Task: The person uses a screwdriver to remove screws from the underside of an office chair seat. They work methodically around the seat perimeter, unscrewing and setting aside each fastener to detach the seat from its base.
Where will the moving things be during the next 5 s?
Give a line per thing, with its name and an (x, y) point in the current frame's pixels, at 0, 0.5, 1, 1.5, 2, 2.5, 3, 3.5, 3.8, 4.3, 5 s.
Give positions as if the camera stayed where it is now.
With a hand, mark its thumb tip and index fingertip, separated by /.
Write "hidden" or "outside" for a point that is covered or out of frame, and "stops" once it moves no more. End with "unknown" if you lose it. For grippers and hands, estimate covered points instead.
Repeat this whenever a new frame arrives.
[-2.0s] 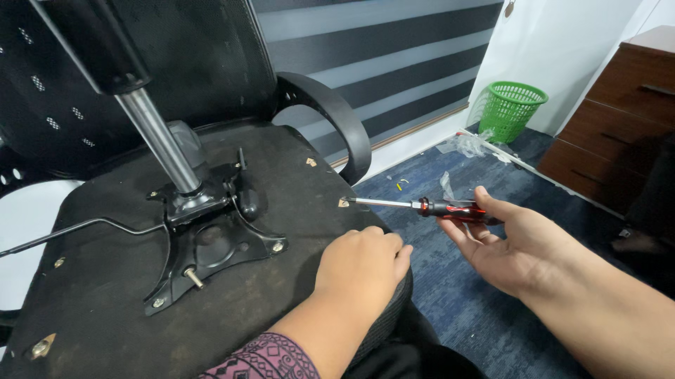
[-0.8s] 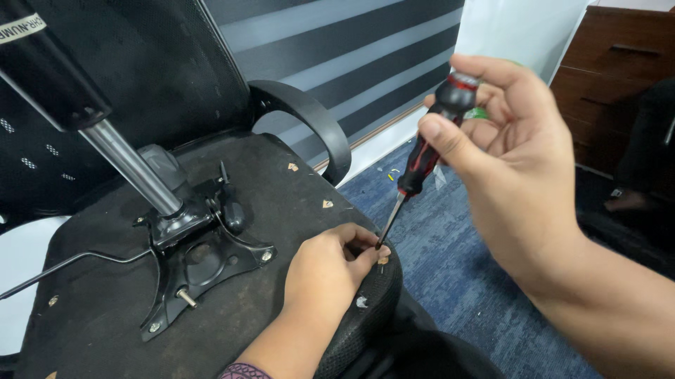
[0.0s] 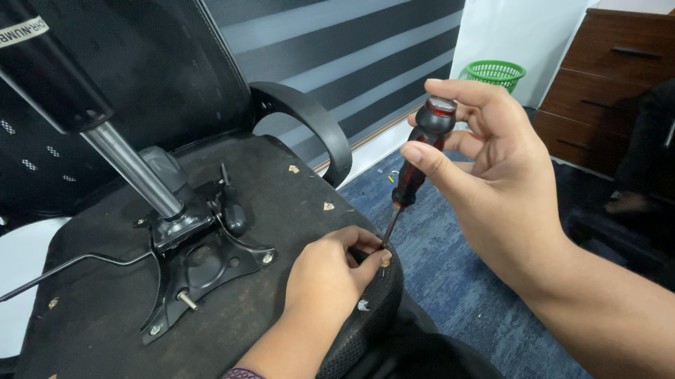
red and black screwdriver: (410, 181) (410, 178) (401, 184) (409, 182) (404, 181) (400, 184) (392, 189) (440, 164) (421, 189) (409, 202) (404, 202)
left hand: (386, 259)/(378, 252) (386, 263)/(379, 253) (389, 262)/(376, 254) (388, 262)/(381, 243) (385, 262)/(374, 250) (386, 262)/(377, 245) (387, 263)/(376, 254) (386, 264)/(388, 249) (389, 260)/(377, 253) (387, 258)/(392, 241) (398, 262)/(379, 259)
right hand: (411, 153)/(429, 91) (429, 150)/(427, 82) (411, 169)/(417, 110) (421, 152)/(412, 101) (423, 154)/(430, 115) (399, 155)/(411, 112) (386, 169)/(404, 100) (487, 120)/(514, 84) (459, 157)/(470, 139) (444, 174)/(456, 156) (442, 173)/(452, 157)

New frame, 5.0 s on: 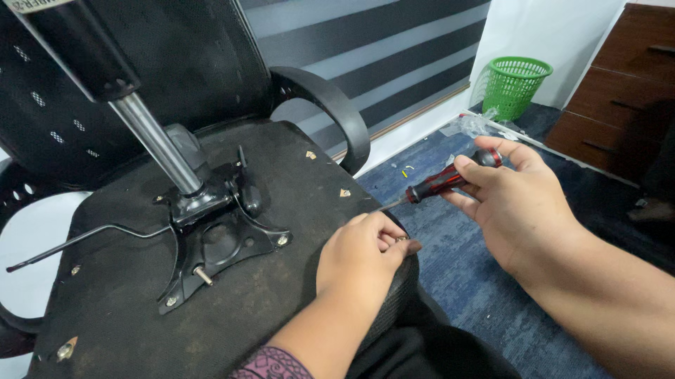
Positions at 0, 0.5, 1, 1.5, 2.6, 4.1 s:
left hand: (417, 248)/(397, 244) (395, 243)/(407, 234) (411, 249)/(402, 239) (414, 247)/(407, 224) (408, 245)/(409, 239) (403, 232)/(410, 219)

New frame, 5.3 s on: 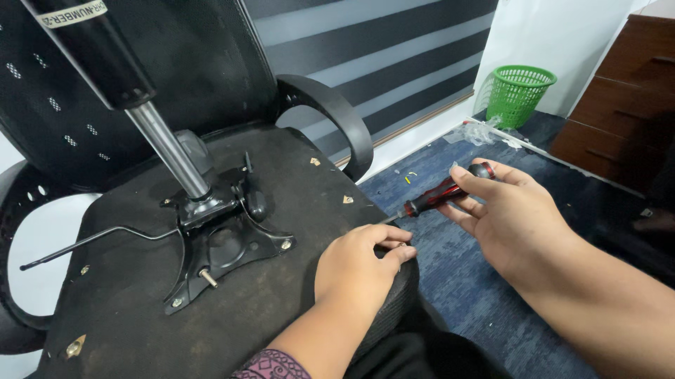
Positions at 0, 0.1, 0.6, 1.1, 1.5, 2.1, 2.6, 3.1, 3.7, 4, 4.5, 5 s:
left hand: (411, 252)/(408, 239) (415, 256)/(405, 246) (405, 247)/(412, 235) (402, 251)/(411, 234) (410, 253)/(408, 243) (413, 251)/(401, 244) (400, 248)/(407, 240) (407, 252)/(397, 246) (417, 248)/(390, 254) (430, 252)/(398, 230) (407, 253)/(405, 244) (405, 255)/(413, 237)
right hand: (459, 168)/(472, 176) (459, 168)/(471, 176) (465, 173)/(472, 175) (464, 176)/(468, 176) (461, 177)/(464, 180) (460, 178)/(463, 179) (459, 178)/(467, 178) (456, 178)/(463, 178) (455, 178)/(458, 181) (457, 178)/(465, 178) (462, 179)/(471, 172) (463, 180)/(474, 175)

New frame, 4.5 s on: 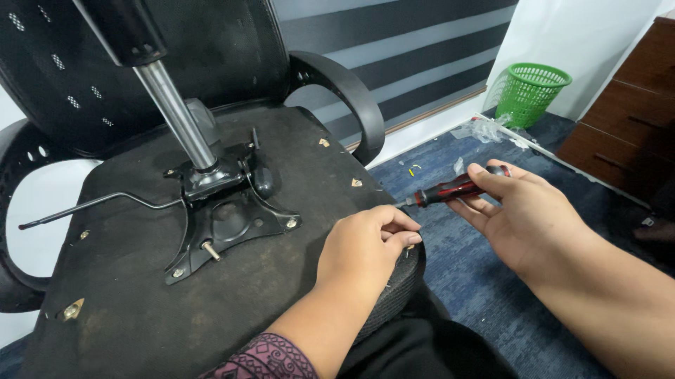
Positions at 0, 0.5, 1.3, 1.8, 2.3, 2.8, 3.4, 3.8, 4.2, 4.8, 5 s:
red and black screwdriver: (435, 194) (436, 194) (395, 201) (360, 196) (365, 204) stops
left hand: (417, 238)/(414, 229) (414, 240)/(423, 223) (377, 220)/(376, 222) (350, 218)/(348, 226) (352, 225)/(346, 229) stops
right hand: (478, 168)/(486, 163) (479, 169)/(489, 166) (444, 168)/(449, 166) (398, 228)/(409, 227) (412, 236)/(411, 231) (410, 236)/(401, 234) (401, 237)/(409, 225) (399, 238)/(414, 235) (406, 236)/(400, 228) (407, 232)/(402, 226) (403, 233)/(392, 211)

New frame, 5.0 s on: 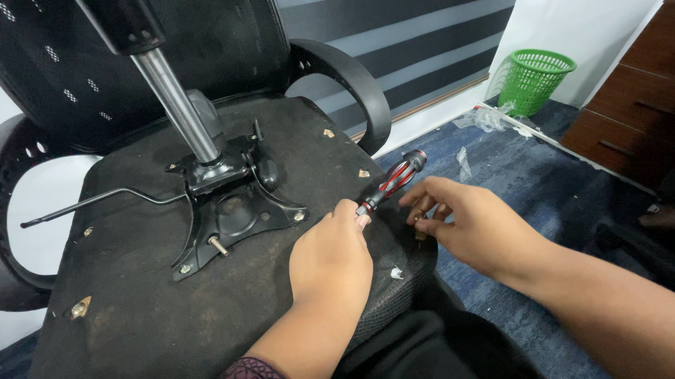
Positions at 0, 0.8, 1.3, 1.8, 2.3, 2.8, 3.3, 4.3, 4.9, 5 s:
red and black screwdriver: (373, 199) (373, 198) (373, 199) (375, 200) (375, 199) (375, 201) (369, 207) (385, 238) (373, 259) (370, 261)
small metal screw: (420, 220) (418, 224) (419, 222) (421, 220) (420, 218) (422, 208) (407, 237) hidden (326, 267) (325, 270)
left hand: (361, 218)/(353, 224) (361, 218)/(353, 223) (361, 219)/(352, 223) (362, 220)/(354, 224) (362, 220)/(353, 225) (361, 221)/(353, 225) (354, 229)/(348, 235) (312, 246)/(317, 238) (336, 273)/(316, 263) (333, 278)/(312, 270)
right hand: (412, 224)/(400, 202) (411, 227)/(413, 215) (414, 228)/(419, 214) (412, 239)/(417, 214) (413, 240)/(415, 210) (418, 218)/(411, 211) (404, 231)/(412, 227) (386, 224)/(372, 238) (372, 232)/(355, 252) (365, 238)/(348, 256)

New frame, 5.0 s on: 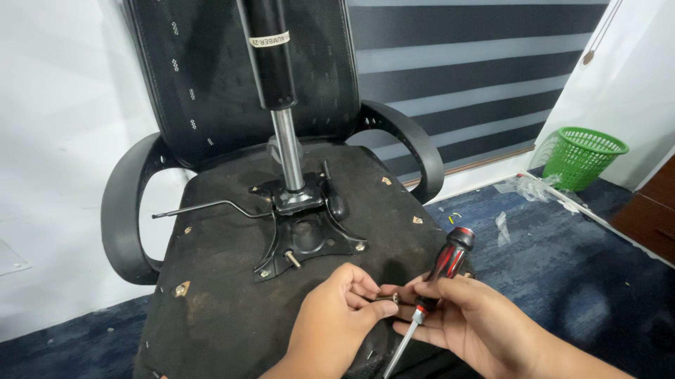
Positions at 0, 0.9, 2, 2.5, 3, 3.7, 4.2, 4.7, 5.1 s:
red and black screwdriver: (429, 297) (410, 272) (292, 280) (289, 283) (289, 285) (288, 287) (292, 287) (294, 292) (271, 278)
small metal screw: (387, 298) (208, 348) (141, 375) (152, 376) (155, 369) hidden hidden (188, 360) (186, 370)
left hand: (393, 306)/(374, 296) (212, 356)/(207, 350) (141, 366)/(134, 365) (151, 370)/(140, 370) outside/(148, 376) outside/(164, 375) outside (181, 363)/(187, 365) (177, 363)/(186, 368)
right hand: (427, 276)/(410, 289) (415, 247)/(394, 259) (301, 261)/(289, 263) (299, 265)/(285, 265) (299, 268)/(286, 266) (296, 269)/(282, 270) (303, 271)/(286, 273) (297, 280)/(296, 287) (274, 271)/(295, 231)

